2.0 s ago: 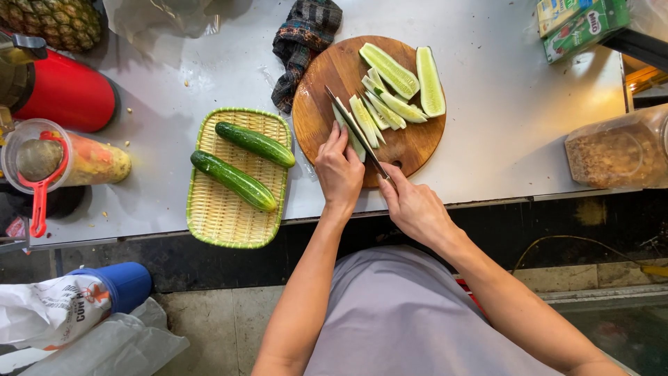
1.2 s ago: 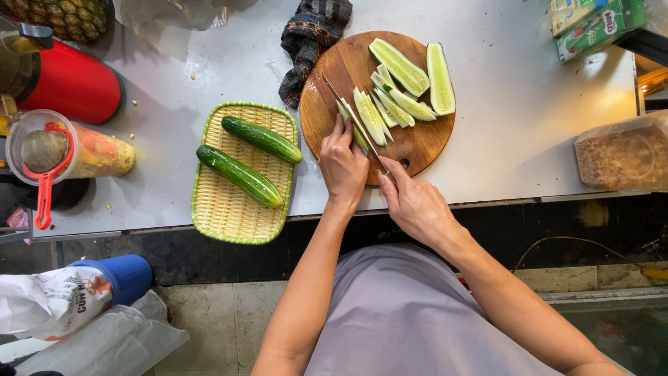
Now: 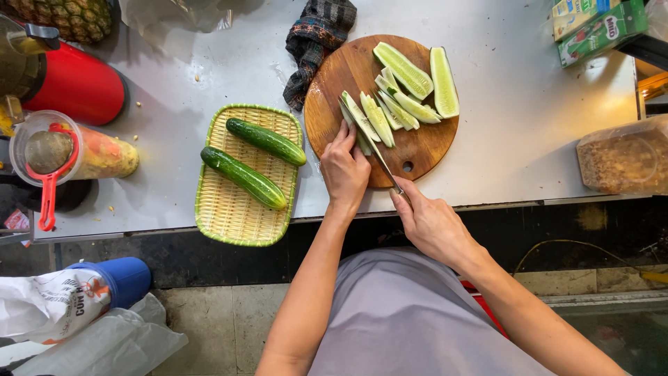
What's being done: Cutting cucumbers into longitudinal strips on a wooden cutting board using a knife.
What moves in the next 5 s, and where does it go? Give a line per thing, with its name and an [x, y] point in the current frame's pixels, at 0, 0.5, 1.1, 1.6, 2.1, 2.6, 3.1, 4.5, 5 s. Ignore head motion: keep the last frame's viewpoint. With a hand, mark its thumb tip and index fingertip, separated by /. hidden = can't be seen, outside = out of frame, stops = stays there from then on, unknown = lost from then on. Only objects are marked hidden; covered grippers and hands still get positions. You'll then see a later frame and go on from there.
kitchen knife: [376, 153] [364, 132] [357, 133] [363, 136] [359, 139] [363, 149] [384, 130] [378, 132] [376, 131]
cucumber section: [404, 70] [404, 70] [404, 70] [404, 70] [404, 70] [404, 70] [404, 70] [357, 135] [363, 134]
left hand: [355, 144]/[352, 122] [354, 144]/[350, 123] [354, 147]/[352, 125] [351, 146]/[351, 132] [353, 145]/[352, 136] [352, 147]/[352, 135] [361, 141]/[360, 131] [357, 143]/[351, 118] [362, 144]/[358, 117]
right hand: [392, 195]/[394, 173] [387, 184]/[389, 162] [379, 181]/[380, 160] [386, 186]/[389, 165] [382, 189]/[386, 166] [383, 192]/[385, 168] [407, 181]/[406, 163] [395, 181]/[396, 163] [394, 181]/[398, 160]

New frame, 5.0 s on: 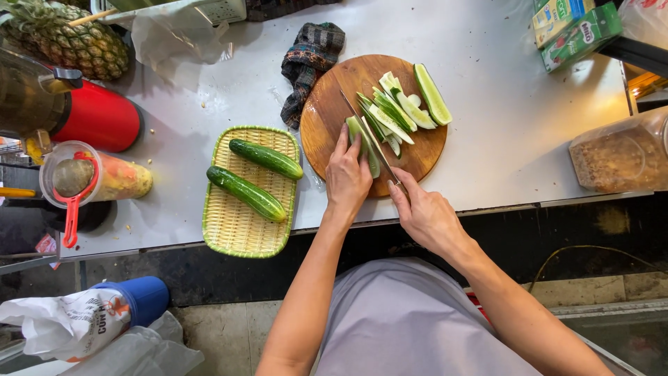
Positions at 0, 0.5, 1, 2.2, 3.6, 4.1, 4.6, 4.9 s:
kitchen knife: [373, 142] [376, 155] [366, 140] [380, 160] [371, 146] [376, 160] [378, 147] [366, 146]
right hand: [392, 188]/[396, 168] [393, 198]/[395, 176] [391, 186]/[392, 166] [404, 206]/[404, 187] [396, 191]/[398, 171] [395, 204]/[396, 185] [398, 193]/[401, 176] [389, 192]/[390, 172]

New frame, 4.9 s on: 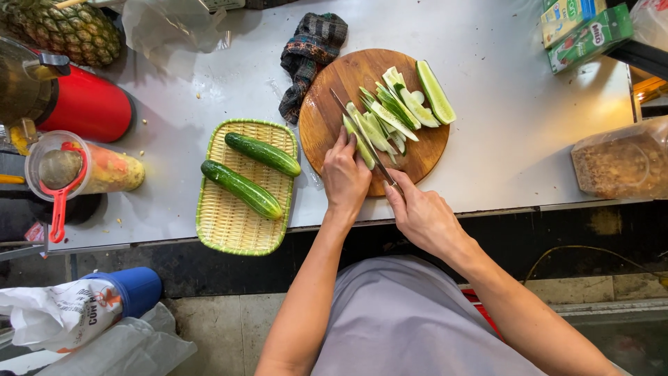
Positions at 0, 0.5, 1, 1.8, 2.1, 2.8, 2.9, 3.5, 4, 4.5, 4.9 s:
kitchen knife: [365, 141] [364, 147] [366, 138] [355, 131] [375, 141] [368, 153] [353, 136] [358, 146] [356, 142] [357, 146] [352, 142]
right hand: [388, 190]/[390, 169] [386, 190]/[388, 170] [390, 188]/[391, 166] [379, 178]/[379, 158] [395, 189]/[397, 170] [389, 199]/[390, 178] [380, 185]/[380, 166] [383, 194]/[386, 175] [381, 187]/[382, 168] [379, 196]/[383, 176] [378, 193]/[379, 171]

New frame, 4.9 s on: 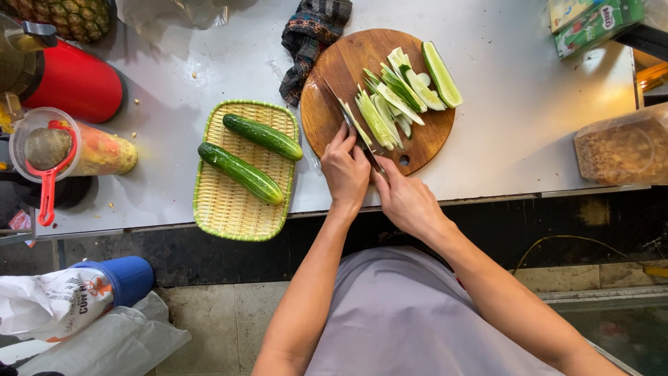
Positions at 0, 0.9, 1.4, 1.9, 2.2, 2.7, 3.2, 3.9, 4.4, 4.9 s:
kitchen knife: [355, 128] [365, 141] [369, 136] [369, 122] [371, 166] [381, 131] [367, 134] [359, 128] [364, 139] [368, 132]
cucumber section: [441, 75] [441, 75] [441, 75] [441, 75] [446, 91] [350, 123] [358, 140] stops
left hand: [356, 145]/[355, 125] [354, 140]/[351, 131] [355, 138]/[352, 132] [434, 87]/[457, 71] [436, 72]/[441, 73] [370, 131]/[340, 102] [357, 142]/[350, 122] [356, 147]/[352, 126] stops
right hand: [380, 180]/[381, 159] [390, 190]/[393, 170] [396, 181]/[397, 164] [400, 179]/[398, 166] [393, 195]/[384, 181] [403, 176]/[402, 162] [391, 187]/[394, 166] [383, 176]/[384, 157] [390, 191]/[392, 170] [392, 181]/[393, 162]

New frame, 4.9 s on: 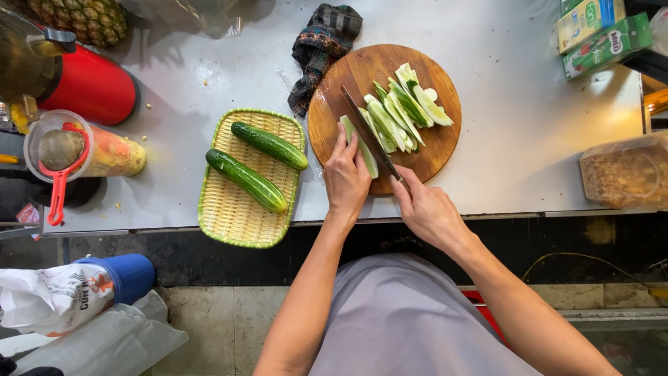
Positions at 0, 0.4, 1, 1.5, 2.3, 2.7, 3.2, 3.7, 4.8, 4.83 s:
kitchen knife: [372, 136] [370, 149] [371, 137] [373, 155] [368, 141] [371, 147] [371, 137] [369, 148] stops
right hand: [394, 185]/[395, 166] [397, 199]/[397, 179] [395, 187]/[398, 167] [395, 198]/[395, 176] [393, 191]/[394, 170] [396, 199]/[398, 178] [393, 187]/[396, 168] [394, 198]/[397, 179] [387, 192]/[389, 171] [388, 194]/[390, 173]

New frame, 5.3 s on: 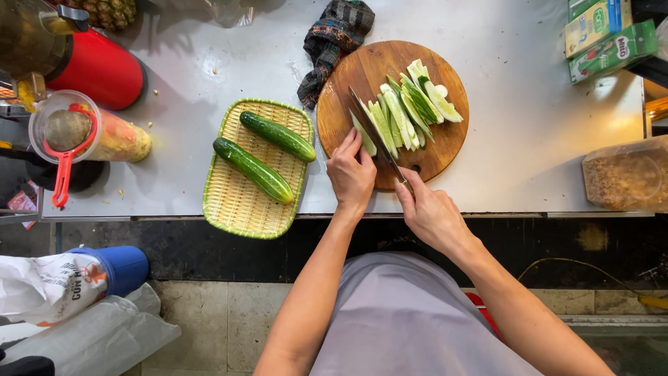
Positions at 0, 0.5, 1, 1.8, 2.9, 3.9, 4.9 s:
kitchen knife: [377, 136] [378, 149] [375, 136] [382, 144] [404, 140] [484, 136] [433, 130]
pile of cucumber strips: [409, 109] [409, 109] [409, 109] [409, 109] [417, 100] [398, 131] [383, 128]
whole green cucumber: [255, 169] [255, 169] [255, 169] [255, 169] [255, 169] [255, 169] [238, 169]
left hand: [362, 146]/[359, 130] [363, 148]/[361, 131] [364, 147]/[362, 133] [353, 147]/[352, 136] [374, 123]/[388, 119] [423, 106]/[419, 102] [251, 154]/[209, 157]
right hand: [398, 187]/[402, 167] [399, 198]/[401, 177] [397, 192]/[401, 170] [402, 195]/[403, 178] [430, 189]/[427, 160] [500, 186]/[490, 169] [455, 181]/[455, 156]

